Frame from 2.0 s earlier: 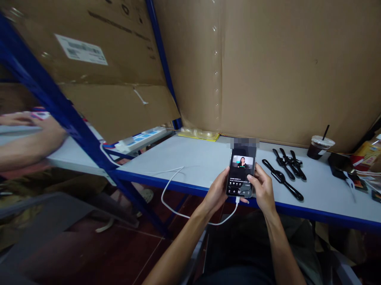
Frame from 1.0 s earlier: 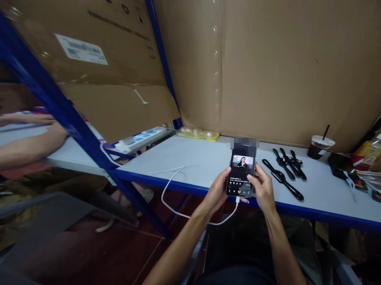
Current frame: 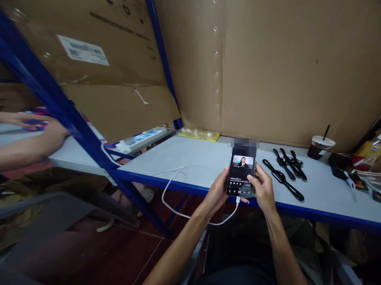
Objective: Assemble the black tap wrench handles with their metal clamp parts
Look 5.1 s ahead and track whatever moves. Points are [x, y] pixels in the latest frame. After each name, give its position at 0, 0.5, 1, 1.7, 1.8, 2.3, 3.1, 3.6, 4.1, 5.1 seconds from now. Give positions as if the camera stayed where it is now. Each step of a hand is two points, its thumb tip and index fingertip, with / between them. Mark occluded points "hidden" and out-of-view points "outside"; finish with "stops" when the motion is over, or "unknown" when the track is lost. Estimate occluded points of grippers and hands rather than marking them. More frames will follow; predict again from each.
right hand: [247, 173]/[244, 162] [248, 173]/[244, 162] [247, 173]/[244, 163] [247, 174]/[244, 162] [247, 174]/[244, 162] [247, 174]/[244, 162] [247, 174]/[244, 161] [247, 174]/[245, 161] [238, 195]/[247, 159] [244, 185]/[245, 164]

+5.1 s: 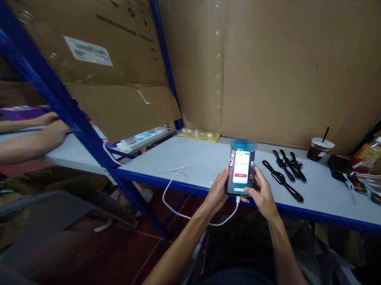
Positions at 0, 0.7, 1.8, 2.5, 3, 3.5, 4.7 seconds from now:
smartphone: [242, 169] [237, 167] [227, 145] stops
white charging cable: [164, 199] [158, 199] [175, 162] [170, 162] stops
left hand: [232, 165]/[242, 166] [228, 163]/[240, 162] [228, 140]/[225, 141] [243, 161]/[244, 162] [262, 164]/[260, 164] [242, 147]/[246, 146] [238, 163]/[240, 155]
right hand: [244, 186]/[246, 165] [272, 172]/[268, 173] [326, 187]/[316, 190] [288, 189]/[288, 187] [282, 185]/[281, 185] stops

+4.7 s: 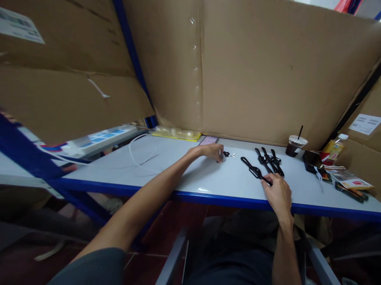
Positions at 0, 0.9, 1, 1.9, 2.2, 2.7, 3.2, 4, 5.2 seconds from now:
silver metal clamp plate: [221, 158] [256, 169] [255, 170] [253, 173] [253, 174] [254, 175] [254, 174] [253, 173] [251, 177]
small black clamp cover: [226, 154] [226, 154] [226, 154] [226, 154] [226, 154] [226, 154] [226, 154] [226, 154] [253, 170]
left hand: [220, 162]/[222, 155] [253, 165]/[251, 165] [252, 166]/[251, 167] [249, 170]/[249, 171] [248, 171]/[248, 171] [253, 171]/[252, 172] [253, 170]/[252, 172] [223, 147]/[227, 146] [254, 166]/[252, 169]

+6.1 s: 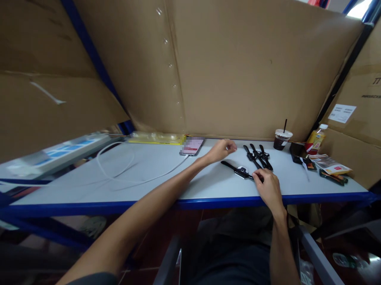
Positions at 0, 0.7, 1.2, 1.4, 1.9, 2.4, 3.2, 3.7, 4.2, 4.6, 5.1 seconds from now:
small silver screw: hidden [223, 155] [232, 154] [242, 165] hidden hidden hidden hidden hidden hidden hidden
left hand: [235, 150]/[235, 152] [221, 156]/[222, 156] [231, 154]/[233, 155] [241, 166]/[242, 166] [241, 168]/[243, 170] [242, 168]/[244, 172] [243, 168]/[244, 171] [243, 169]/[246, 169] [246, 170]/[248, 170] [245, 171]/[242, 168] [244, 171]/[243, 172]

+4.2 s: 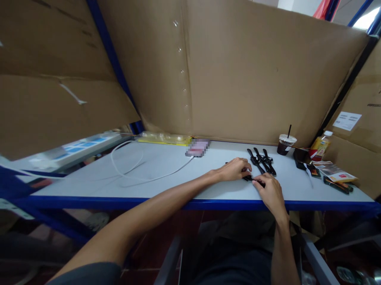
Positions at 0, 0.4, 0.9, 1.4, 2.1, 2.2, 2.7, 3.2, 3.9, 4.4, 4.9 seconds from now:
left hand: [249, 173]/[251, 174] [249, 174]/[246, 171] [248, 174]/[246, 175] [243, 169]/[248, 173] [246, 173]/[248, 176] [246, 173]/[249, 176] [244, 173]/[249, 177] [246, 174]/[250, 177] [242, 171]/[259, 169] [241, 167]/[257, 165] [241, 166]/[254, 164]

